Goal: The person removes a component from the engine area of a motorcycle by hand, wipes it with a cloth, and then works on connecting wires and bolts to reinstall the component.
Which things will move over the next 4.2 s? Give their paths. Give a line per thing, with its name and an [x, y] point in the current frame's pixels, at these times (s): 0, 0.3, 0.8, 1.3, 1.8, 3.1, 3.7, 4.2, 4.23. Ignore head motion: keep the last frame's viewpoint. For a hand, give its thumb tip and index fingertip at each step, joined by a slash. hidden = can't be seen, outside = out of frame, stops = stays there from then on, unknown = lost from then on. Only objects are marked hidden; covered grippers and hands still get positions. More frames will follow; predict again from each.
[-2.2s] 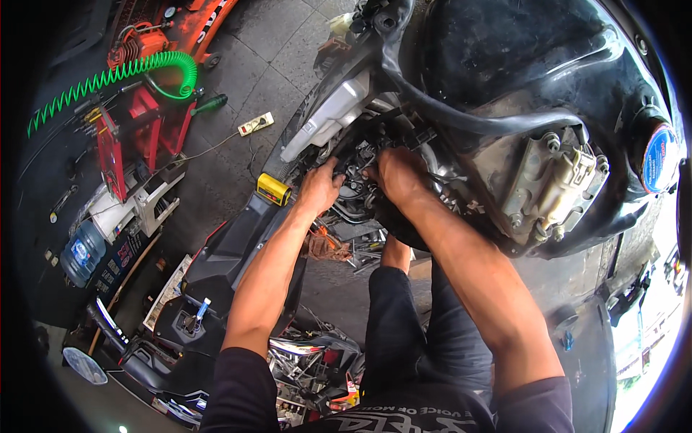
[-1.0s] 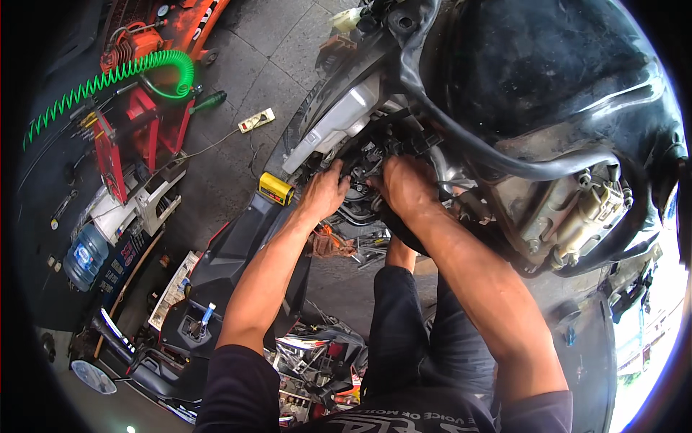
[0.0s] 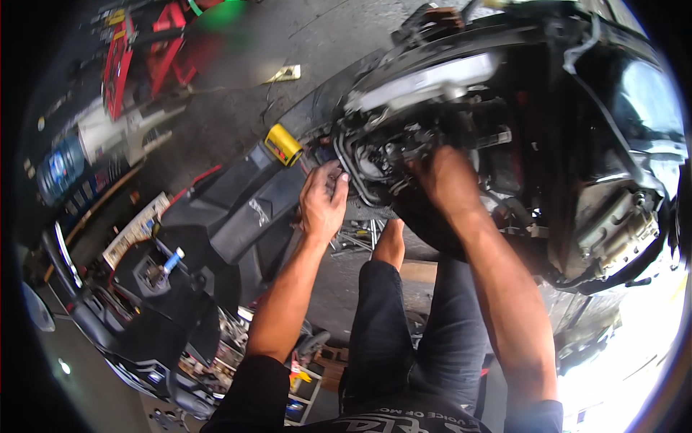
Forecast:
small dark metal engine component: hidden [456, 292] [508, 289] [530, 287] [541, 285] [529, 268] [527, 272] stops
left hand: [343, 176]/[337, 164] [348, 260]/[349, 262] [395, 258]/[392, 258] [374, 215]/[372, 212] [408, 214]/[409, 206] [482, 209]/[485, 196] [479, 205]/[484, 193] [484, 210]/[486, 196] [484, 210]/[486, 197]
right hand: [411, 167]/[431, 171] [440, 312]/[451, 295] [431, 283]/[433, 272] [430, 258]/[433, 240] [542, 280]/[541, 277] [529, 263]/[530, 264] [528, 270]/[529, 270] stops

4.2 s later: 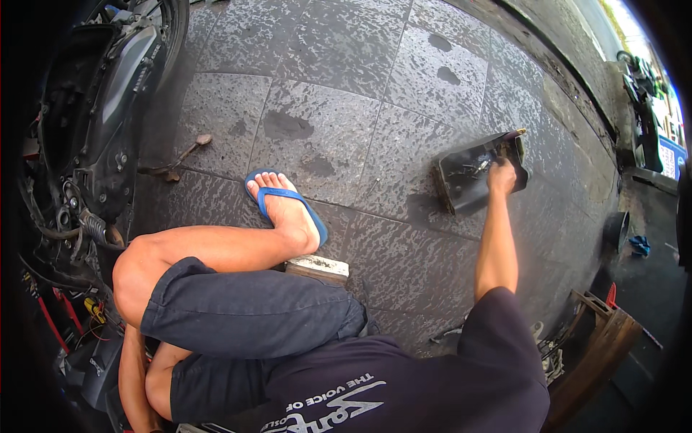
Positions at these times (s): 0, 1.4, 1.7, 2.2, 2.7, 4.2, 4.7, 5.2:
small dark metal engine component: [496, 162] [374, 174] [400, 163] hidden [42, 245] [54, 233] stops
left hand: [250, 189]/[259, 175] [257, 196]/[254, 181] [172, 308]/[170, 292] [174, 275]/[172, 255] [229, 312]/[232, 306] [66, 249]/[61, 242] [67, 244]/[63, 237] [68, 242]/[62, 233]
right hand: [491, 161]/[494, 157] [371, 174]/[372, 169] [382, 168]/[384, 164] unknown

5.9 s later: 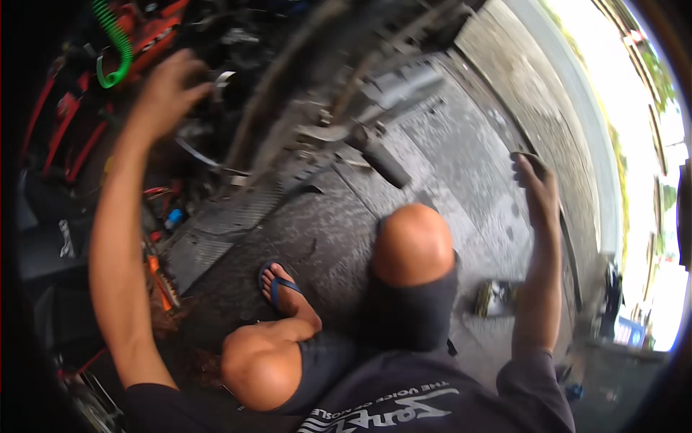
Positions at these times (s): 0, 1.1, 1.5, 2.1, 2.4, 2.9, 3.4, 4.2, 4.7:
small dark metal engine component: hidden hidden [207, 40] [207, 45] [210, 44] [218, 47] [227, 41] [232, 49] [231, 55]
left hand: [207, 88]/[202, 72] [193, 64]/[194, 51] [192, 73]/[195, 52] [192, 70]/[190, 50] [191, 72]/[191, 49] [188, 71]/[192, 49] [201, 73]/[202, 52] [198, 86]/[204, 72] [173, 85]/[160, 67]
right hand: [518, 162]/[512, 161] [469, 78]/[468, 57] [233, 28]/[235, 27] [238, 41]/[235, 35] [233, 46]/[231, 37] [242, 55]/[241, 43] [229, 57]/[235, 42] [247, 53]/[249, 44] [239, 55]/[240, 47]

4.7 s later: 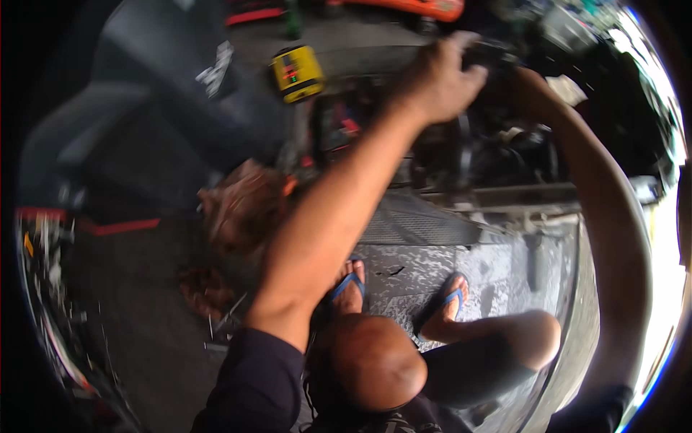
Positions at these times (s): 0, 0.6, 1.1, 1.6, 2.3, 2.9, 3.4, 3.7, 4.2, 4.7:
large orange-brown patterned cloth: [242, 206] [242, 206] [236, 255] [250, 259] stops
metal T-handle socket wrench: hidden hidden [212, 330] [241, 299] [249, 359] hidden hidden hidden hidden hidden
left hand: [488, 75]/[482, 45] [286, 298]/[285, 296] [268, 319]/[277, 294] [241, 303]/[236, 307] [242, 352]/[240, 351] [647, 97]/[641, 70] [618, 99]/[607, 81] [635, 84]/[618, 73] [638, 93]/[609, 80] [639, 98]/[614, 88]
right hand: [506, 93]/[506, 85] [425, 96]/[414, 62] [236, 263]/[224, 241] [364, 254]/[345, 240] [401, 289]/[389, 261] unknown

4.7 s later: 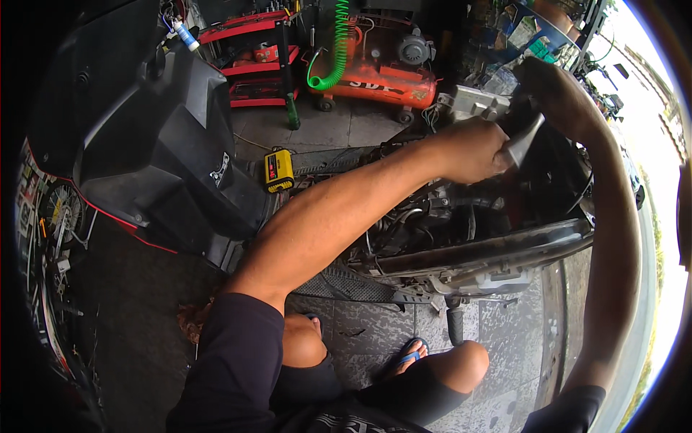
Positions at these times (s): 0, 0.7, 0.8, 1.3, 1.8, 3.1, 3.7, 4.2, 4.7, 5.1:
metal T-handle socket wrench: [508, 143] [493, 119] [499, 116] [512, 134] [505, 123] [472, 135] [488, 129] [485, 124] [501, 109] [497, 106]
left hand: [511, 145]/[488, 149] [510, 134]/[487, 141] [510, 130]/[490, 140] [521, 140]/[502, 149] [514, 139]/[499, 141] [483, 153]/[455, 169] [491, 148]/[473, 164] [486, 138]/[479, 140] [513, 120]/[489, 129] [509, 122]/[488, 126]
right hand: [516, 69]/[514, 72] [520, 84]/[513, 63] [522, 85]/[512, 66] [521, 61]/[520, 71] [519, 53]/[521, 103] [470, 97]/[486, 95] [499, 72]/[492, 63] [494, 75]/[495, 71] [504, 82]/[498, 72] [526, 75]/[510, 63]

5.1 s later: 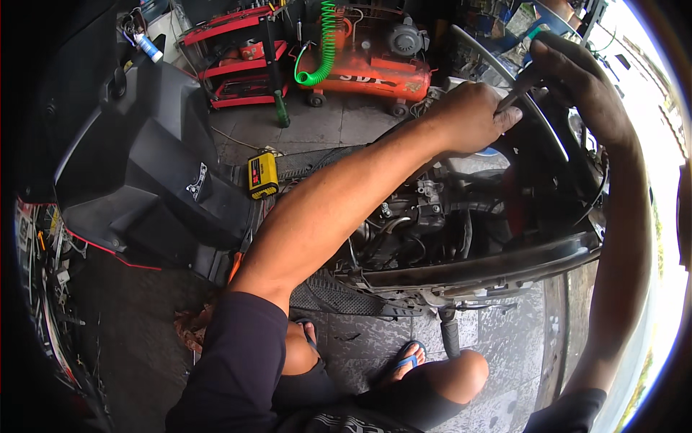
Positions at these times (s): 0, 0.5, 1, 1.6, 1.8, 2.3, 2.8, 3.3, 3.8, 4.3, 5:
metal T-handle socket wrench: [506, 102] [525, 125] [500, 97] [501, 109] [483, 94] [520, 131] [489, 106] [490, 102] [487, 120] [474, 141] [472, 141]
left hand: [517, 117]/[493, 121] [529, 129]/[504, 135] [522, 124]/[494, 136] [518, 122]/[483, 133] [513, 119]/[484, 129] [525, 145]/[494, 148] [503, 127]/[482, 130] [498, 125]/[479, 131] [492, 142]/[468, 151] [452, 176]/[442, 174] [449, 173]/[432, 167]
right hand: [538, 63]/[518, 49] [517, 52]/[511, 47] [512, 54]/[498, 45] [507, 11]/[503, 56] [508, 65]/[527, 69] [522, 60]/[520, 74] [541, 110]/[526, 86] [538, 89]/[519, 59] [485, 67]/[506, 95] [491, 81]/[513, 99] [493, 84]/[492, 63]

